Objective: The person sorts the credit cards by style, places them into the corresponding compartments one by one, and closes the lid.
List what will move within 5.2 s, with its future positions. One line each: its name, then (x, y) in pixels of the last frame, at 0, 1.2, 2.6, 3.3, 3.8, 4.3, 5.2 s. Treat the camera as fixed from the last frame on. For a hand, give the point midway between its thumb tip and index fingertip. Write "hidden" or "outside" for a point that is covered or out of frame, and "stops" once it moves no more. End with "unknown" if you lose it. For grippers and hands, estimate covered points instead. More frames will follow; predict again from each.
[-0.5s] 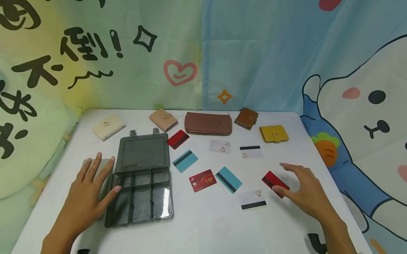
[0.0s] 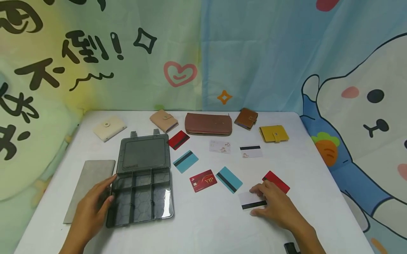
white card with black stripe: (252, 200) (177, 202) (168, 203) stops
red VIP card: (203, 181) (203, 181) (201, 183) (181, 189) (151, 200) (143, 205) (143, 205)
right hand: (254, 200) (184, 190) (205, 183) (184, 177) (159, 186) (162, 182) (186, 163)

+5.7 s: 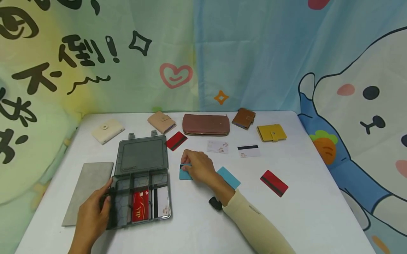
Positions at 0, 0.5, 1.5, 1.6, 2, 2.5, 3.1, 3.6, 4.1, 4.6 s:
blue card with black stripe: (188, 171) (170, 176) (120, 210) stops
red card with black stripe: (176, 141) (176, 141) (176, 141) (176, 141) (176, 141) (175, 141) (174, 142) (182, 152) (180, 159) (157, 191)
right hand: (188, 164) (173, 160) (135, 185) (137, 181) (160, 151) (177, 141) (178, 142) (185, 150) (183, 149) (162, 178)

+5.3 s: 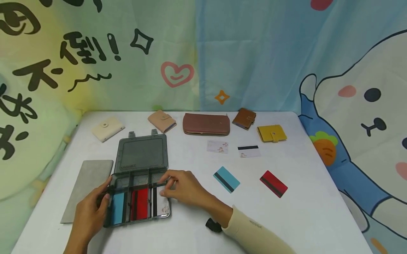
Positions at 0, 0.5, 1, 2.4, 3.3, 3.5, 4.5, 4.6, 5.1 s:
blue card with black stripe: (226, 179) (223, 175) (225, 178) (179, 185) (122, 205) stops
white patterned card: (218, 146) (218, 146) (218, 146) (218, 146) (218, 146) (218, 146) (216, 145) (216, 145) (213, 153)
right hand: (167, 185) (219, 171) (229, 178) (186, 178) (128, 195) (134, 188) (218, 143) (220, 143) (218, 151)

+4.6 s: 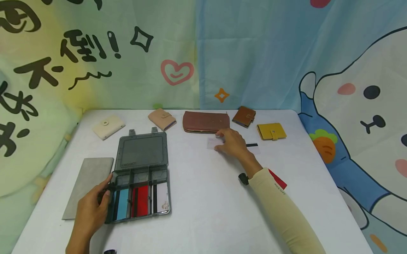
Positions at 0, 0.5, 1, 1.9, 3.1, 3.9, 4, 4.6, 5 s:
white patterned card: (216, 143) (213, 151) (190, 166) (160, 198) (160, 199) (160, 199) (160, 199) hidden hidden
white card with black stripe: (252, 148) (252, 148) (252, 148) (252, 148) (250, 149) (219, 171) (209, 175) (163, 194) (162, 195)
right hand: (220, 141) (218, 149) (195, 156) (171, 186) (253, 149) (224, 162) (215, 164) (175, 184) (197, 182)

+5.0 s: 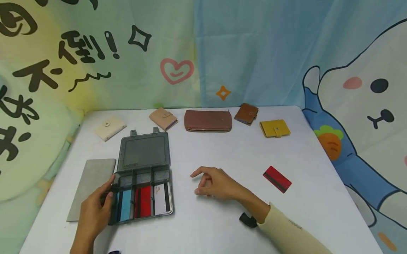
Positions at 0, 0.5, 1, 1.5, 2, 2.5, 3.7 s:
red card with black stripe: (277, 179) (277, 179) (275, 179) (234, 192) (178, 197) (148, 199) (148, 199)
gray lidded compartment box: (142, 178) (143, 177) (142, 177) (142, 178) (142, 178) (142, 177) (151, 189)
right hand: (199, 182) (256, 171) (276, 176) (238, 179) (185, 184) (161, 176) (181, 148)

